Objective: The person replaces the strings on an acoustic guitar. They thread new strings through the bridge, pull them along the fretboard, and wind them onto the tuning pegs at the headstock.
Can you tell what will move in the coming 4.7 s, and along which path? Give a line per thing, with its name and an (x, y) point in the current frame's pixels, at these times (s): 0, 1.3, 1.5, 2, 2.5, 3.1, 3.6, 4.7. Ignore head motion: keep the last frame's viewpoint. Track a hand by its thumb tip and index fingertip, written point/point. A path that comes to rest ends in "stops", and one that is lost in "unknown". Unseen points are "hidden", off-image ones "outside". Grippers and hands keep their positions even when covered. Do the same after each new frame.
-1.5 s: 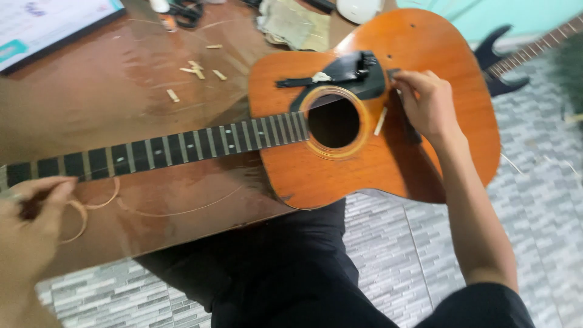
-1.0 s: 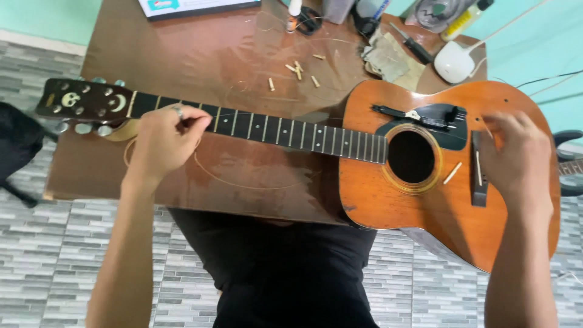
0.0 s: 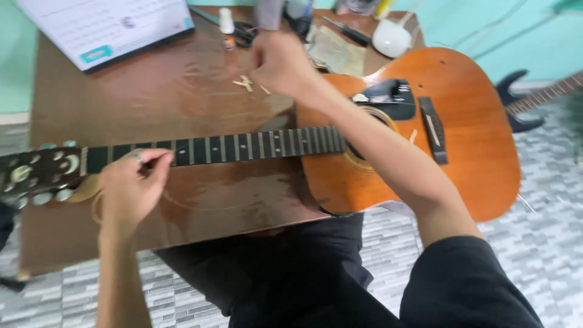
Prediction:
thin steel guitar string: hidden (307, 131) (306, 132) (299, 134) (285, 129) (273, 129) (274, 130) (269, 130)
small white saddle strip: (413, 137) (413, 137) (413, 137) (413, 137) (409, 146) (418, 145) (439, 139) (430, 126)
left hand: (168, 158)/(171, 157) (149, 148)/(154, 147) (134, 148)/(138, 147) (115, 147)/(116, 146) (108, 146)/(107, 147) (96, 144)/(100, 145) (96, 146)/(101, 147) (90, 149)/(96, 152)
right hand: (263, 69)/(258, 68) (445, 125)/(435, 116) (445, 126)/(435, 115) (445, 126)/(436, 116) (420, 141)/(414, 142) (433, 156)/(430, 152) (463, 140)/(449, 137) (441, 132)/(441, 136)

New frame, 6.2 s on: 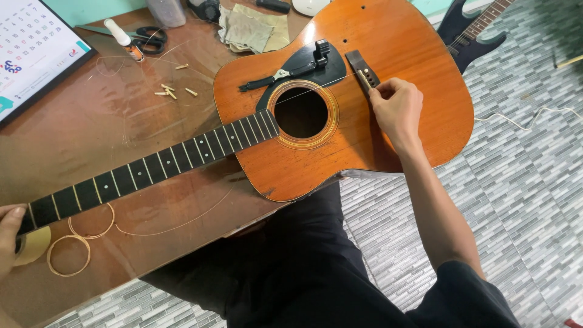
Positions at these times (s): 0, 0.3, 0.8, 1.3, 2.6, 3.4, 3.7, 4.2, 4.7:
thin steel guitar string: (214, 130) (212, 129) (206, 131) (178, 142) (148, 160) (144, 159) (147, 157) (153, 155) (158, 157)
left hand: (19, 207)/(30, 209) (12, 207)/(21, 212) outside outside outside outside outside outside outside
right hand: (374, 91)/(372, 97) (372, 89)/(369, 96) (370, 87)/(373, 86) (12, 197)/(10, 192) outside outside outside outside outside

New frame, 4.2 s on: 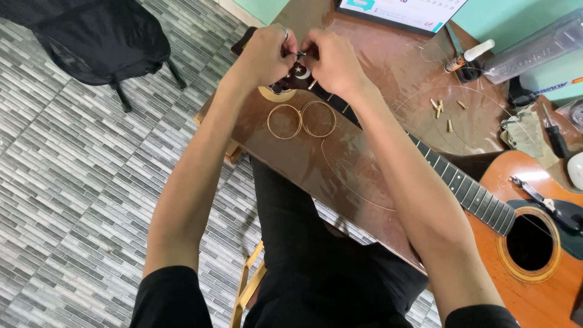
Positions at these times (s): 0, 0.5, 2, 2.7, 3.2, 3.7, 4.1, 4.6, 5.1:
thin steel guitar string: (446, 159) (456, 167) (459, 168) (465, 171) (463, 171) stops
right hand: (309, 59)/(305, 54) (329, 67)/(317, 65) (310, 59)/(298, 59) (308, 51)/(306, 49) (313, 58)/(299, 47) (315, 61)/(300, 52) (318, 58)/(299, 53) (315, 57)/(299, 54) (314, 58)/(296, 49)

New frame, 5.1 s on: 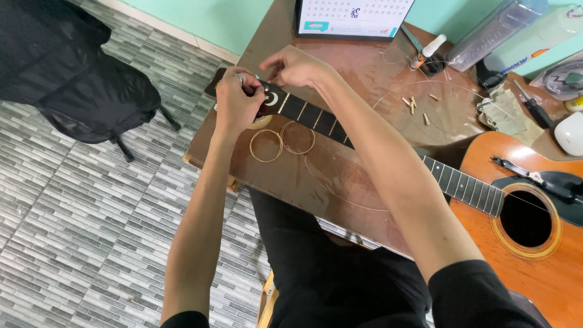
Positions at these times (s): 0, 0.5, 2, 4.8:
thin steel guitar string: (435, 161) (434, 162) (404, 156) hidden
right hand: (280, 84)/(263, 79) (273, 81)/(266, 83) (279, 86)/(263, 88) outside

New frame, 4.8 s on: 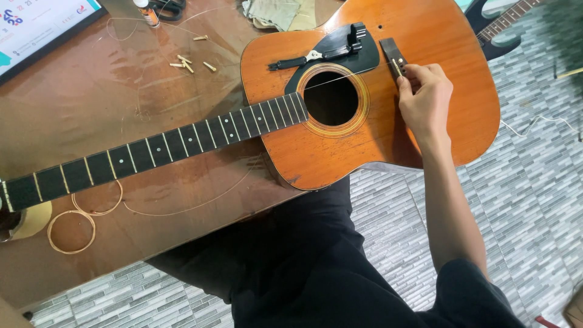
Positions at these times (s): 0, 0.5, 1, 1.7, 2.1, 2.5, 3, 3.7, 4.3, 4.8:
thin steel guitar string: hidden hidden (222, 117) (215, 125) (206, 135) (206, 133) (210, 131) (211, 129) (210, 124) (221, 121)
small white saddle strip: (399, 71) (398, 70) (392, 70) hidden hidden hidden hidden hidden (386, 85) (386, 85)
right hand: (401, 79)/(403, 69) (405, 82)/(401, 77) (400, 75)/(398, 71) outside outside outside outside (2, 174)/outside outside (1, 160)/outside

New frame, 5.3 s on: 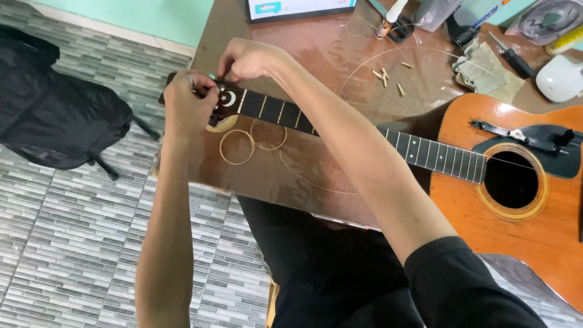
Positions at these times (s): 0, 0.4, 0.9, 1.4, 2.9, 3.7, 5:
thin steel guitar string: (401, 135) (400, 135) (401, 136) (400, 136) (399, 137) (402, 134) (418, 143)
left hand: (213, 90)/(214, 90) (225, 91)/(216, 90) (221, 90)/(214, 84) (227, 111)/(235, 86) (252, 116)/(252, 91) (256, 113)/(255, 91) (299, 106)/(292, 87)
right hand: (230, 80)/(221, 80) (236, 79)/(219, 80) (225, 80)/(223, 80) (239, 80)/(224, 81) (235, 82)/(223, 90) (239, 80)/(230, 83) (403, 85)/(389, 87)

